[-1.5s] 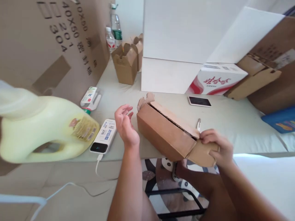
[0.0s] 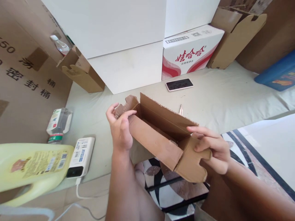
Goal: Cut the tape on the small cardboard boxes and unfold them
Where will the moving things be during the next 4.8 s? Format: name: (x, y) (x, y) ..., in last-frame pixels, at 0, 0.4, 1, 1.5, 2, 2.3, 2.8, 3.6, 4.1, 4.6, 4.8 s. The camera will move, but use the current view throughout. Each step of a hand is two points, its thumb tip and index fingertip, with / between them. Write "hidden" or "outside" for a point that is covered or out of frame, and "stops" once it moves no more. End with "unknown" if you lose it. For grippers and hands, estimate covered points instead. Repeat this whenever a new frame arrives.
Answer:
small brown cardboard box: (159, 134) (159, 130) (156, 132) (162, 137) (148, 106) (172, 115) (163, 132) (161, 129) (160, 116) (183, 124) (186, 124)
white utility knife: (181, 110) (181, 110) (181, 110) (181, 110) (181, 110) (181, 110) (181, 110) (181, 115) (196, 115) (255, 130) (245, 129)
left hand: (124, 117)/(134, 113) (115, 123)/(122, 122) (108, 123)/(117, 130) (133, 120)/(140, 114) (129, 114)/(137, 116) (157, 125)/(157, 138) (142, 117)/(135, 110) (138, 117)/(134, 114) (166, 119)/(168, 111) (193, 131)/(190, 121) (197, 132)/(194, 121)
right hand: (198, 150)/(199, 154) (199, 135)/(188, 131) (185, 133)/(190, 111) (195, 139)/(176, 127) (187, 143)/(173, 126) (197, 127)/(186, 115) (186, 129)/(175, 125) (185, 121)/(182, 113) (197, 117)/(194, 106) (251, 125)/(239, 125) (231, 127)/(230, 129)

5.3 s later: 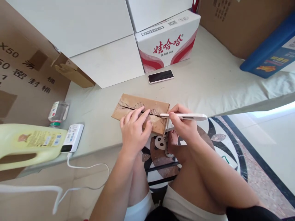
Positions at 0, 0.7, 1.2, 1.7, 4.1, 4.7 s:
small brown cardboard box: (141, 113) (137, 124) (130, 118) (137, 117) (122, 135) (139, 114)
white utility knife: (183, 116) (169, 107) (172, 101) (169, 104) stops
left hand: (148, 121)/(151, 111) (140, 135)/(134, 133) (135, 142)/(135, 134) (137, 145)/(132, 129) (92, 141)/(97, 137) (100, 122)/(113, 115)
right hand: (169, 114)/(169, 119) (171, 110)/(165, 102) (167, 117)/(162, 110) (157, 127)/(153, 117) (162, 116)/(157, 116) (161, 119)/(162, 123)

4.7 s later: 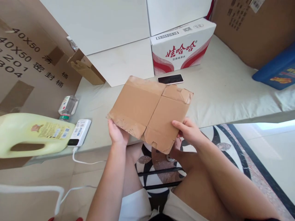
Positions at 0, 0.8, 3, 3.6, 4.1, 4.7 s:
small brown cardboard box: (150, 114) (263, 30) (225, 41) stops
small brown cardboard box: (88, 69) (88, 69) (122, 119) (144, 107) (145, 115) (134, 106)
left hand: (111, 118)/(123, 113) (142, 125)/(141, 119) (146, 126)/(143, 120) (102, 117)/(107, 109) (125, 105)/(120, 100) (106, 112)/(108, 107)
right hand: (173, 121)/(173, 125) (242, 67)/(243, 69) (146, 113)/(145, 113) (172, 118)/(170, 118) (169, 111)/(166, 101) (162, 108)/(155, 110)

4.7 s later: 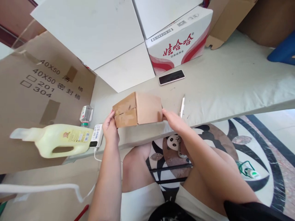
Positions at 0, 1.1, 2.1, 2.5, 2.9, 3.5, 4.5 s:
small brown cardboard box: (137, 109) (146, 114) (149, 114) (148, 114) (148, 114) (147, 116) (137, 123)
white utility knife: (182, 107) (182, 107) (174, 107) (191, 105) (175, 111) (181, 111) (170, 109)
left hand: (115, 117)/(116, 112) (147, 108)/(148, 100) (148, 108)/(147, 98) (147, 110)/(147, 99) (147, 111)/(147, 100) (147, 110)/(146, 100) (127, 130)/(126, 129)
right hand: (162, 108)/(157, 110) (166, 110)/(162, 107) (175, 105)/(169, 99) (187, 96)/(175, 102) (167, 106)/(161, 115) (171, 106)/(166, 116) (156, 127)/(148, 117)

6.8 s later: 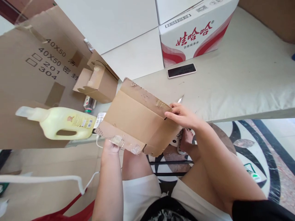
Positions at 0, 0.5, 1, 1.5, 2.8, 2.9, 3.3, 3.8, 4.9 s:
small brown cardboard box: (138, 120) (151, 123) (133, 112) (152, 92) (224, 44) stops
small brown cardboard box: (98, 85) (98, 85) (98, 85) (98, 85) (98, 85) (98, 85) (98, 85) (98, 85) (149, 94)
right hand: (164, 113)/(174, 120) (167, 107)/(165, 92) (182, 94)/(178, 93) (180, 95)/(184, 99) (251, 35)/(265, 18) (235, 48)/(246, 36) (204, 89)/(204, 84) (203, 88)/(205, 84) (205, 89)/(206, 84)

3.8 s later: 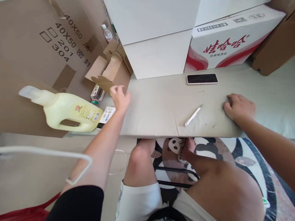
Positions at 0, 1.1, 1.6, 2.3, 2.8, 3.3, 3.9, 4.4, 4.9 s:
small brown cardboard box: (111, 74) (168, 96) (172, 98) (158, 109) (156, 106) (156, 107) (158, 114) (157, 112) (169, 105)
left hand: (127, 94)/(124, 88) (138, 110)/(140, 108) (152, 108)/(151, 106) (146, 130)/(145, 134) (145, 114)/(134, 101) (145, 109)/(130, 95) (149, 115)/(150, 107) (157, 131)/(150, 108) (166, 118)/(166, 117)
right hand: (226, 100)/(227, 96) (228, 102)/(227, 96) (216, 96)/(214, 89) (196, 116)/(190, 108) (192, 113)/(190, 105) (189, 111)/(192, 100) (190, 111)/(183, 107) (196, 108)/(188, 102) (201, 117)/(193, 107)

